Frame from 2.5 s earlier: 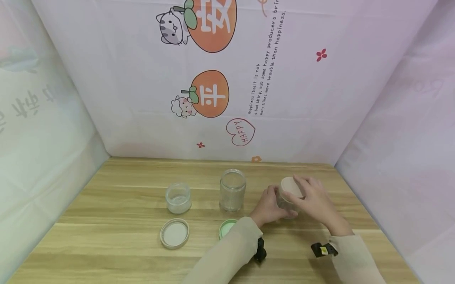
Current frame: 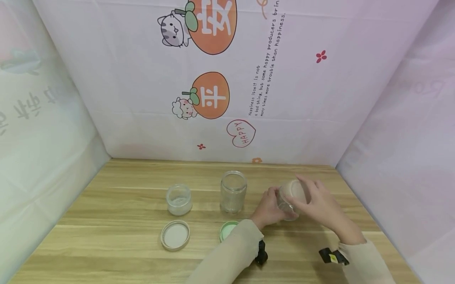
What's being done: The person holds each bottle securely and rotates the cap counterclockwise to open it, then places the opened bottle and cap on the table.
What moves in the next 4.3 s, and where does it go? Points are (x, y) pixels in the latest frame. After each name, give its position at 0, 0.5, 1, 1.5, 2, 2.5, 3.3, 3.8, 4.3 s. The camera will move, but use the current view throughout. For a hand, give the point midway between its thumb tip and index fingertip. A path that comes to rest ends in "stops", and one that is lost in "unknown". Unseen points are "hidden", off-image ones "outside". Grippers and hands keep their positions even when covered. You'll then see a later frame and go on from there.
beige jar lid: (299, 191) (302, 199) (302, 209) (301, 225) (301, 235) (299, 239) (300, 243) stops
right hand: (297, 186) (300, 195) (301, 207) (300, 221) (300, 230) (301, 235) (304, 242) (304, 228) (306, 223)

